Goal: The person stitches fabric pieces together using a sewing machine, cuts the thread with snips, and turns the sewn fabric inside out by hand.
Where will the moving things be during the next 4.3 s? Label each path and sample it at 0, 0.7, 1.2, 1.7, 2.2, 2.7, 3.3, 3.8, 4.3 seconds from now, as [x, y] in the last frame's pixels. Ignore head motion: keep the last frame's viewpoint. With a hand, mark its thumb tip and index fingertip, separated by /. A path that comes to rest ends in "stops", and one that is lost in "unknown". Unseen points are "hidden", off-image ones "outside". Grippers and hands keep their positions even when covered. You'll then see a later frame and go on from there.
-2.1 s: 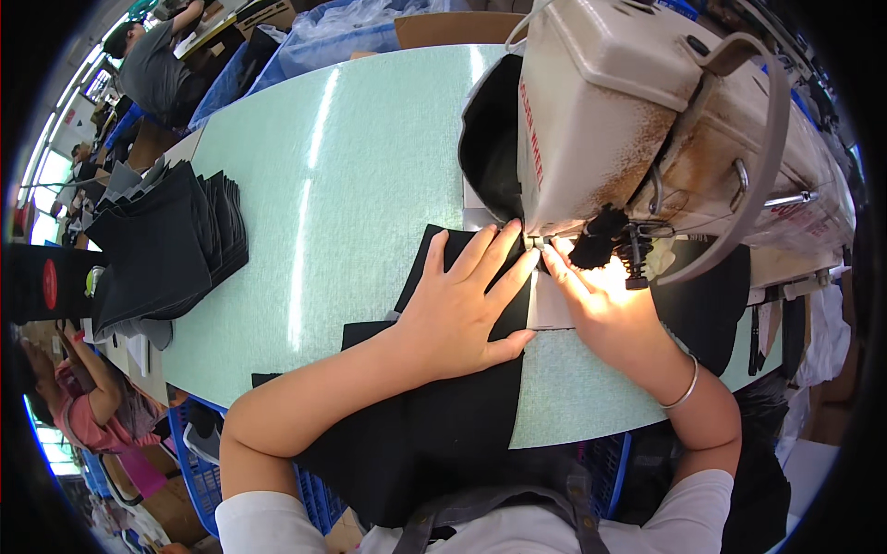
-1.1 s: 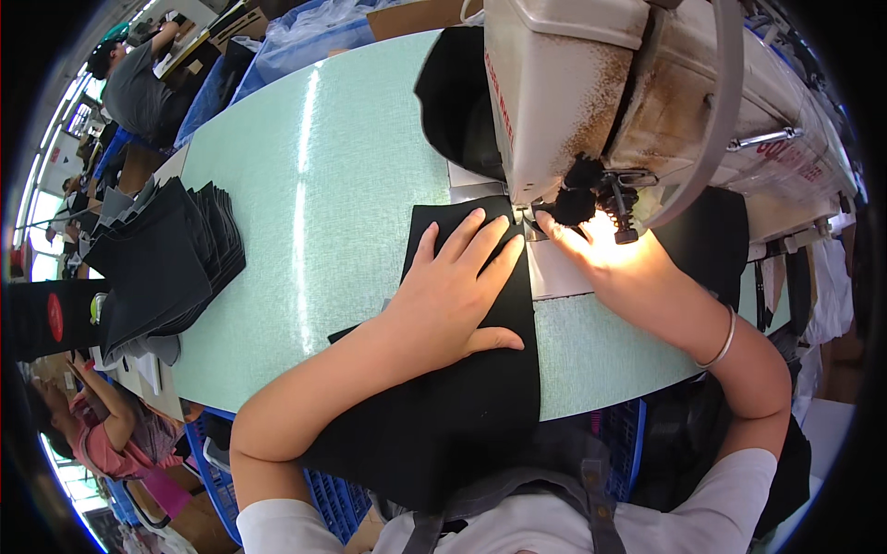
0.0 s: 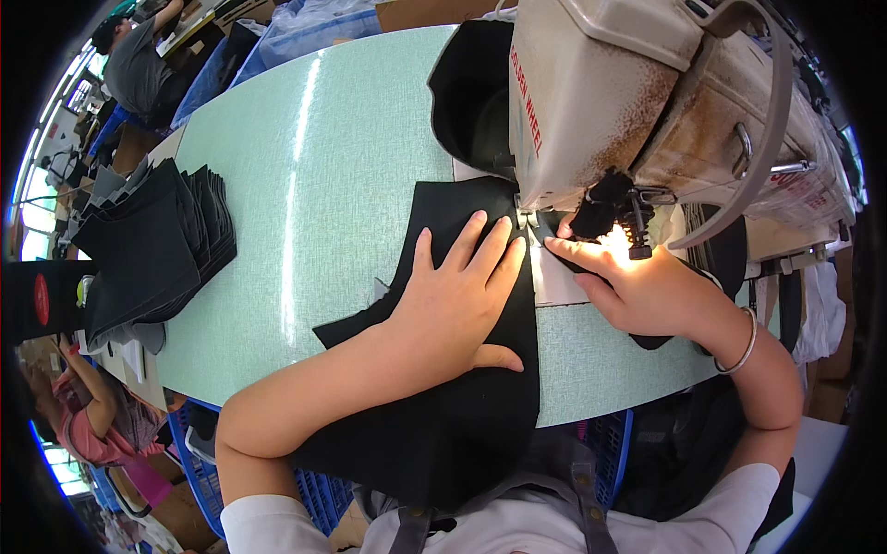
large black fabric upper panel: [437, 388] [432, 374] [417, 339] [409, 302] [397, 270] [402, 241] [401, 231] [407, 211] [407, 194]
black fabric sole piece: [624, 284] [598, 344] [577, 343] [568, 323] [560, 305] [560, 288] [558, 275] [555, 256] [555, 252]
left hand: [511, 362]/[514, 243] [509, 351]/[509, 241] [512, 364]/[507, 249] [509, 366]/[516, 256] [489, 357]/[521, 251] [476, 373]/[510, 267] [472, 366]/[518, 264] [478, 361]/[499, 312] [468, 337]/[490, 322]
right hand: [587, 278]/[554, 237] [579, 284]/[553, 242] [561, 289]/[552, 250] [556, 287]/[547, 242] [555, 278]/[552, 246] [552, 278]/[552, 242] [557, 272]/[555, 240] [570, 247]/[555, 220] [574, 257]/[561, 232]

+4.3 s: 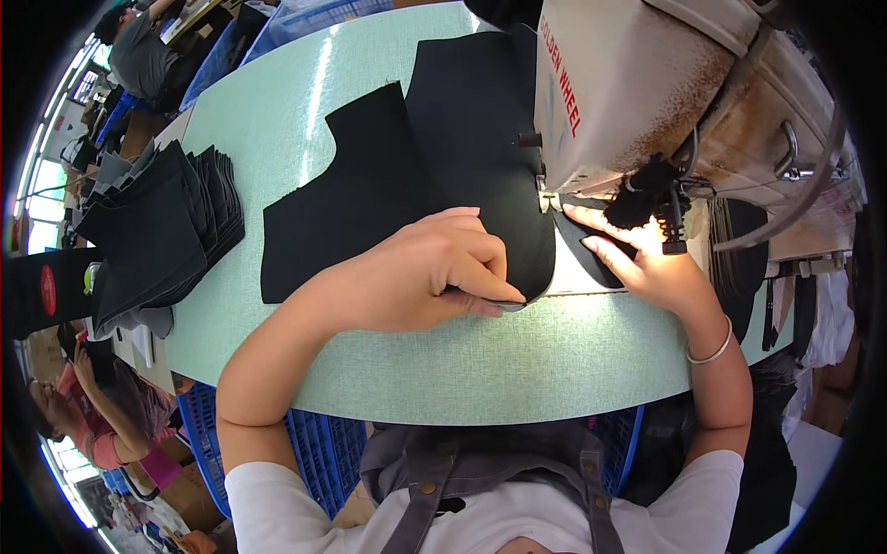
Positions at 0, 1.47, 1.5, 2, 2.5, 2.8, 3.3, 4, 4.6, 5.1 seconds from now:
large black fabric upper panel: [423, 173] [433, 135] [434, 135] [428, 133] [432, 141] [437, 128] [437, 134] [432, 153] [434, 150] [430, 175]
black fabric sole piece: [575, 238] [569, 221] [568, 221] [566, 210] [567, 211] [569, 214] [564, 212] [563, 218] [567, 215] [557, 219]
left hand: [485, 325]/[508, 310] [491, 256]/[521, 253] [492, 255]/[522, 254] [519, 252]/[526, 249] [527, 238]/[542, 226] [510, 237]/[526, 224] [510, 238]/[514, 237] [510, 252]/[523, 251] [498, 250]/[514, 237] [514, 271]/[526, 258]
right hand: [595, 244]/[582, 217] [598, 246]/[585, 224] [598, 246]/[586, 225] [590, 246]/[581, 225] [602, 248]/[568, 222] [608, 246]/[578, 216] [602, 244]/[607, 221] [593, 245]/[608, 233] [622, 238]/[619, 215] [595, 254]/[581, 231]

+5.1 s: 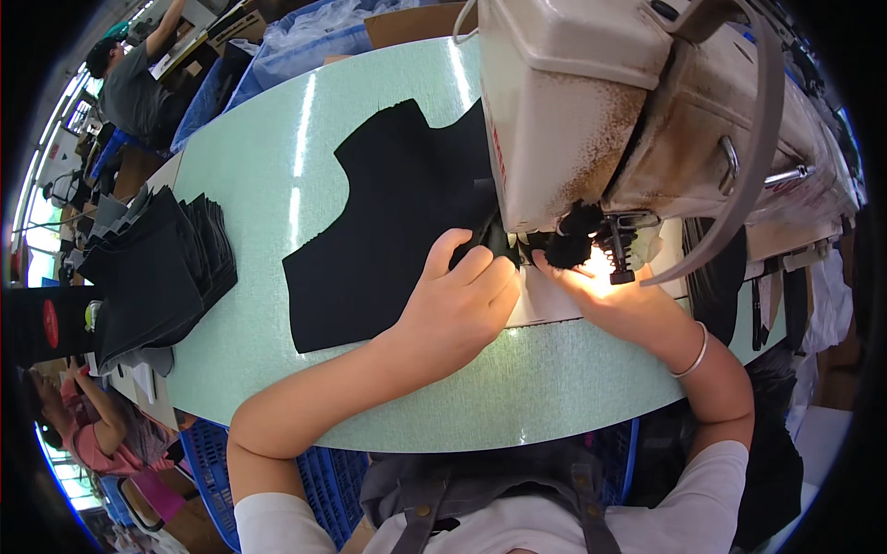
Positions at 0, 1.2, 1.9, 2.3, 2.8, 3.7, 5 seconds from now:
large black fabric upper panel: [409, 215] [414, 220] [418, 202] [447, 253] [416, 246] [405, 263] [405, 263]
black fabric sole piece: [535, 247] [536, 251] [510, 238] [561, 219] stops
black thread snips: [758, 317] [758, 317] [758, 317] [758, 317] [758, 317] [747, 298] hidden
left hand: [489, 304]/[500, 291] [490, 314]/[505, 284] [490, 283]/[492, 270] [400, 255]/[418, 247] [320, 308]/[395, 294] [349, 119]/[349, 96] [368, 118]/[357, 98]
right hand: [569, 280]/[553, 259] [567, 293]/[545, 268] [566, 303]/[541, 271] [671, 350]/[670, 327] [606, 231]/[595, 211] [745, 312]/[751, 308] [654, 171]/[652, 144]

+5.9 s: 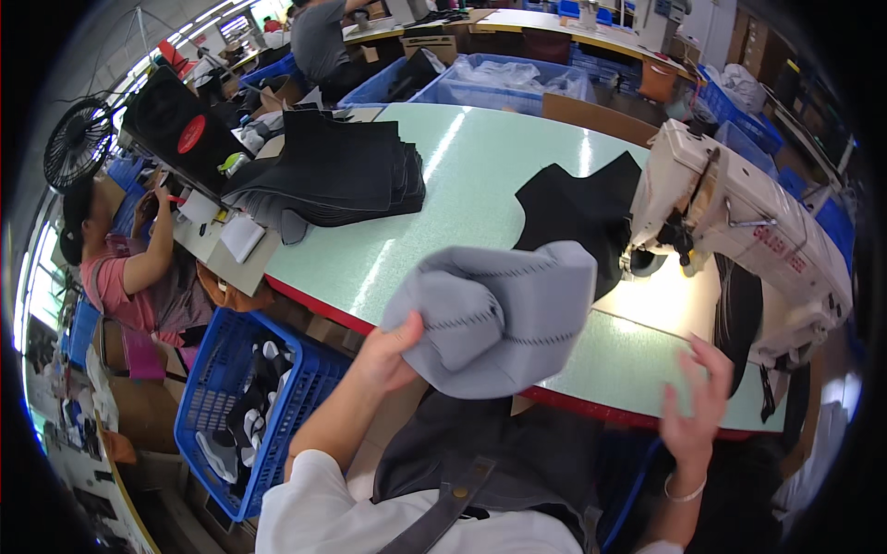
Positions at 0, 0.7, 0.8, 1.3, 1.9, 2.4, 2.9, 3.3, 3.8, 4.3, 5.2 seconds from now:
large black fabric upper panel: [579, 219] [579, 219] [579, 219] [579, 219] [579, 219] [579, 219] [579, 219] [575, 237] [585, 225] [596, 218] [594, 227]
black fabric sole piece: [649, 263] [649, 263] [649, 263] [649, 263] [649, 263] [649, 263] [649, 263] [649, 263] [641, 293] stops
sewn gray and black fabric bootie: [488, 319] [447, 319] [459, 325] [447, 378] [465, 412] [594, 441] hidden hidden hidden hidden hidden
left hand: [408, 316]/[444, 282] [439, 377]/[460, 344] [447, 396]/[476, 366] [511, 351]/[534, 325] [523, 443]/[541, 432] [521, 475]/[532, 478] [488, 379]/[524, 372] [482, 317]/[539, 296] [551, 294]/[558, 292] [577, 287]/[594, 280] [583, 297]/[600, 286]
right hand: [669, 388]/[680, 352] [510, 408]/[488, 396] [518, 403]/[502, 392] [451, 473]/[447, 464] [534, 429]/[555, 417] [676, 436]/[680, 450] unknown

